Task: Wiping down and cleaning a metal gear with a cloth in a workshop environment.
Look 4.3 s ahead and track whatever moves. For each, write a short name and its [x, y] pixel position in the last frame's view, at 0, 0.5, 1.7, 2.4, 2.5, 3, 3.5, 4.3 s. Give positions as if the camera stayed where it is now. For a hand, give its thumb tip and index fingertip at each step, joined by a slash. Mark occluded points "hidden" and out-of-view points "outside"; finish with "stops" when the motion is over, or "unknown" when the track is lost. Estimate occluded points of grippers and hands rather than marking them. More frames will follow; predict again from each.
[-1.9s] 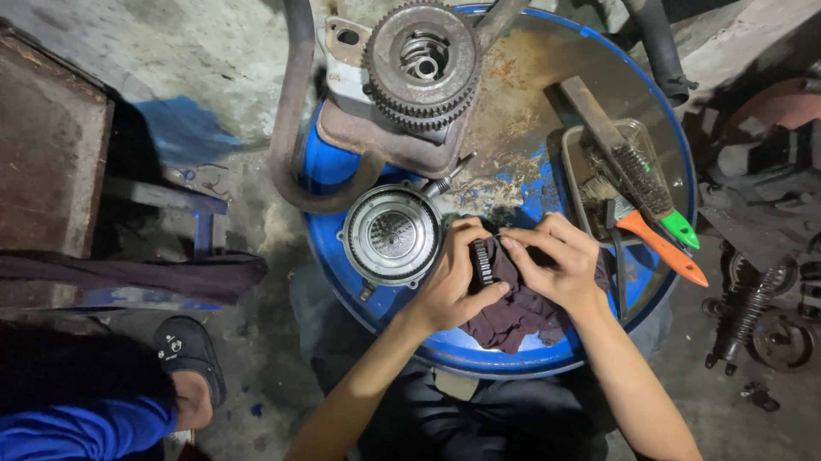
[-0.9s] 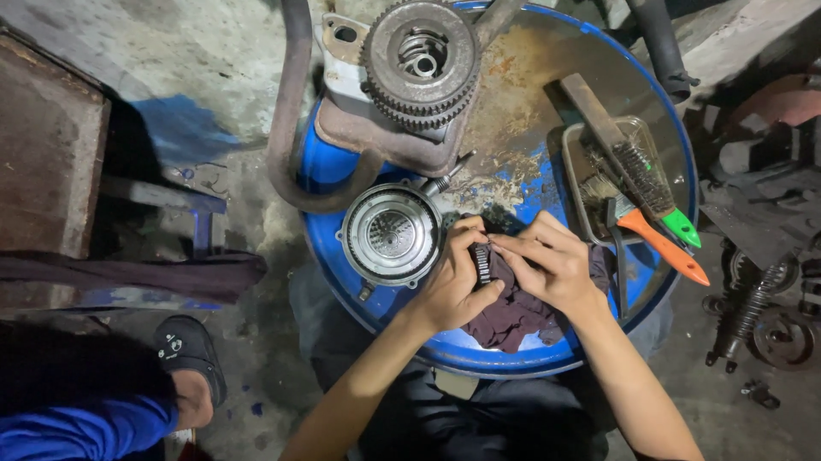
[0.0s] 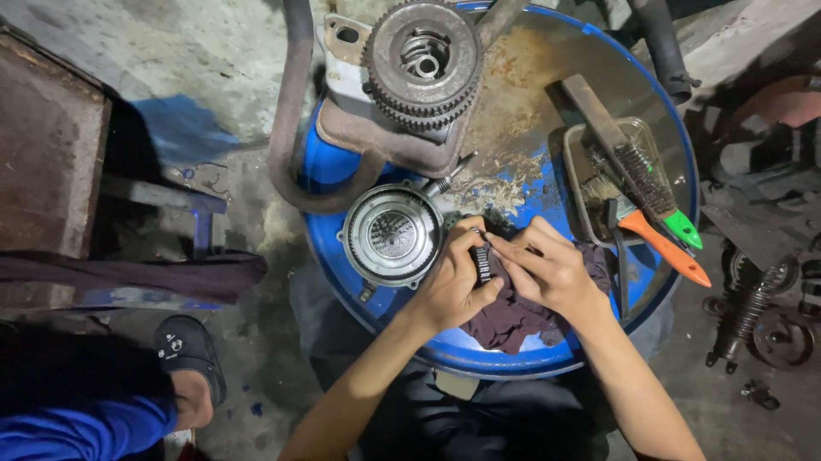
small dark metal gear: [482, 261] [483, 260] [484, 267] [488, 264] [487, 267] stops
dark purple cloth: [517, 311] [519, 312] [525, 311] [530, 308] stops
left hand: [504, 278]/[485, 244] [502, 279]/[483, 241] [506, 286]/[489, 248] [512, 294]/[489, 228] [509, 300]/[491, 234] stops
right hand: [500, 249]/[487, 244] [497, 243]/[488, 234] [488, 241]/[499, 255] [498, 241]/[492, 265] [501, 242]/[492, 270] [502, 251]/[505, 274] [500, 250]/[508, 278] [502, 242]/[510, 268]

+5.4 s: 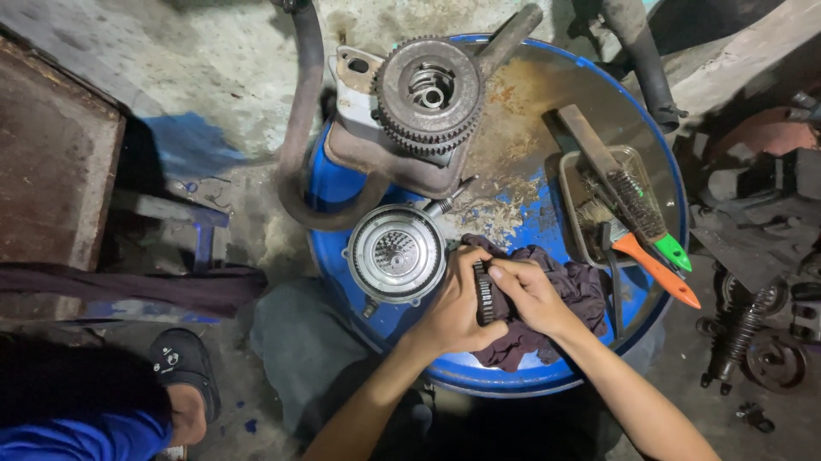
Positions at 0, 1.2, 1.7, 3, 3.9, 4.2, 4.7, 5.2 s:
right hand: [493, 269]/[490, 293] [494, 262]/[499, 289] [495, 260]/[507, 290] [502, 252]/[510, 280] [492, 260]/[507, 291] [506, 253]/[515, 282] [486, 264]/[509, 292] [491, 261]/[509, 291]

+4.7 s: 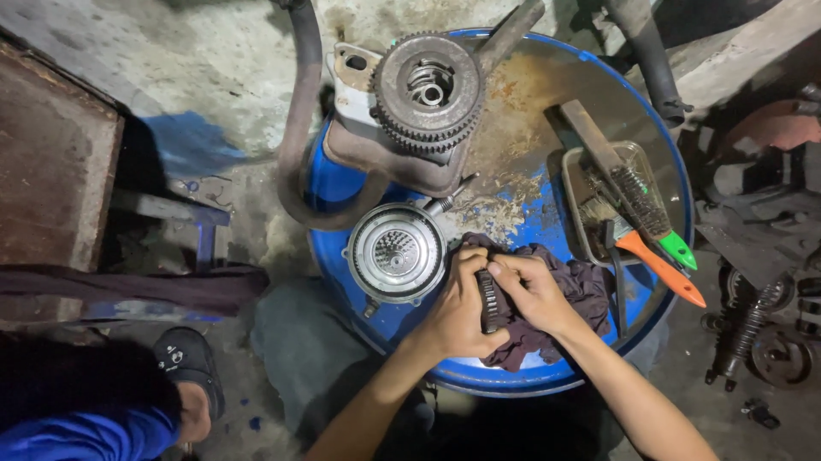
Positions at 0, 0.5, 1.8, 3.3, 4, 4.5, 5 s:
dark purple cloth: [530, 332] [530, 331] [527, 328] [523, 336] [513, 343] [521, 338] [520, 339]
left hand: [503, 326]/[490, 268] [506, 328]/[491, 256] [506, 318]/[486, 264] [477, 271]/[484, 272] [469, 275]/[482, 278] [475, 275]/[488, 280] [480, 281]/[486, 282]
right hand: [487, 264]/[510, 292] [493, 260]/[511, 291] [491, 257]/[511, 287] [496, 273]/[529, 289] [476, 277]/[516, 297] [483, 279]/[522, 298] [488, 283]/[525, 293]

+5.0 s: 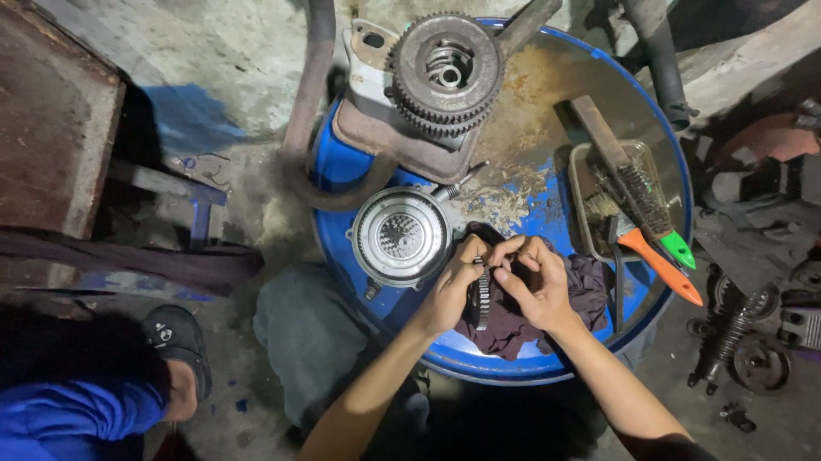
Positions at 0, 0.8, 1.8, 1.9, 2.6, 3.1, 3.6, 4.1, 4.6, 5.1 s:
left hand: [484, 266]/[491, 268] [479, 265]/[487, 274] [479, 270]/[491, 270] [480, 270]/[494, 271] [499, 317]/[495, 266] [454, 300]/[476, 235] [511, 329]/[493, 244] [503, 321]/[497, 254] stops
right hand: [495, 267]/[531, 278] [524, 261]/[518, 282] [510, 260]/[514, 285] [509, 259]/[513, 284] [507, 259]/[519, 288] [507, 254]/[520, 283] [505, 255]/[518, 284] [506, 260]/[524, 290] [505, 260]/[520, 290] [509, 256]/[519, 285]

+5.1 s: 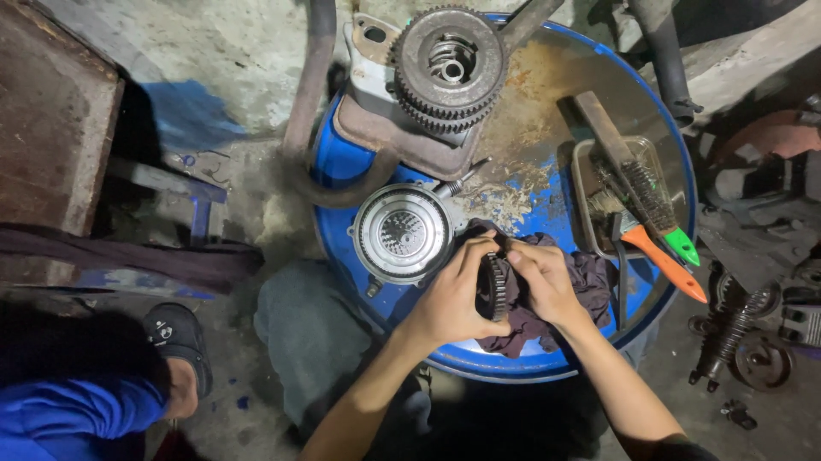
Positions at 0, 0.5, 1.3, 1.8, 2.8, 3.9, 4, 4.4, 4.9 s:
left hand: [506, 317]/[497, 250] [505, 318]/[500, 253] [506, 318]/[498, 254] [503, 320]/[499, 254] [506, 323]/[500, 254] [505, 326]/[503, 257] [505, 325]/[502, 256] [509, 318]/[511, 260] [518, 310]/[505, 257]

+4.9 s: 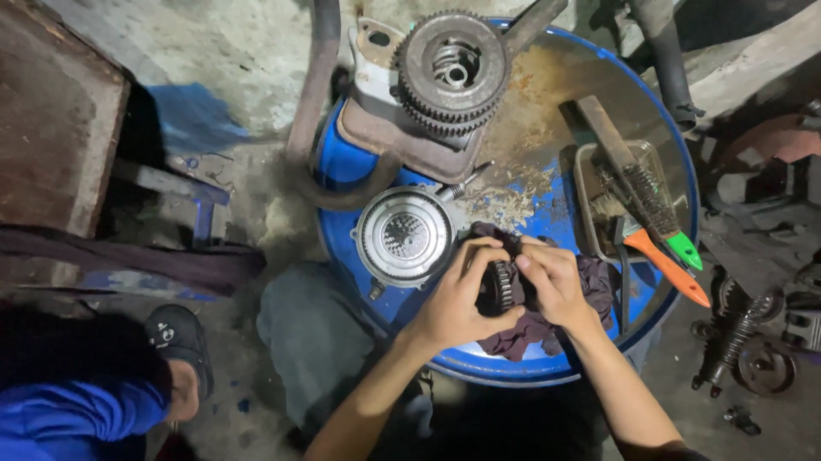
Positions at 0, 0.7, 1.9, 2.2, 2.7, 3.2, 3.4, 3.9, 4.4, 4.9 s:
left hand: [521, 313]/[508, 259] [516, 312]/[504, 262] [520, 319]/[511, 254] [517, 320]/[513, 251] [517, 320]/[516, 250] [518, 322]/[518, 250] [515, 322]/[516, 250] [516, 324]/[517, 248] [517, 323]/[520, 247] [516, 329]/[509, 242]

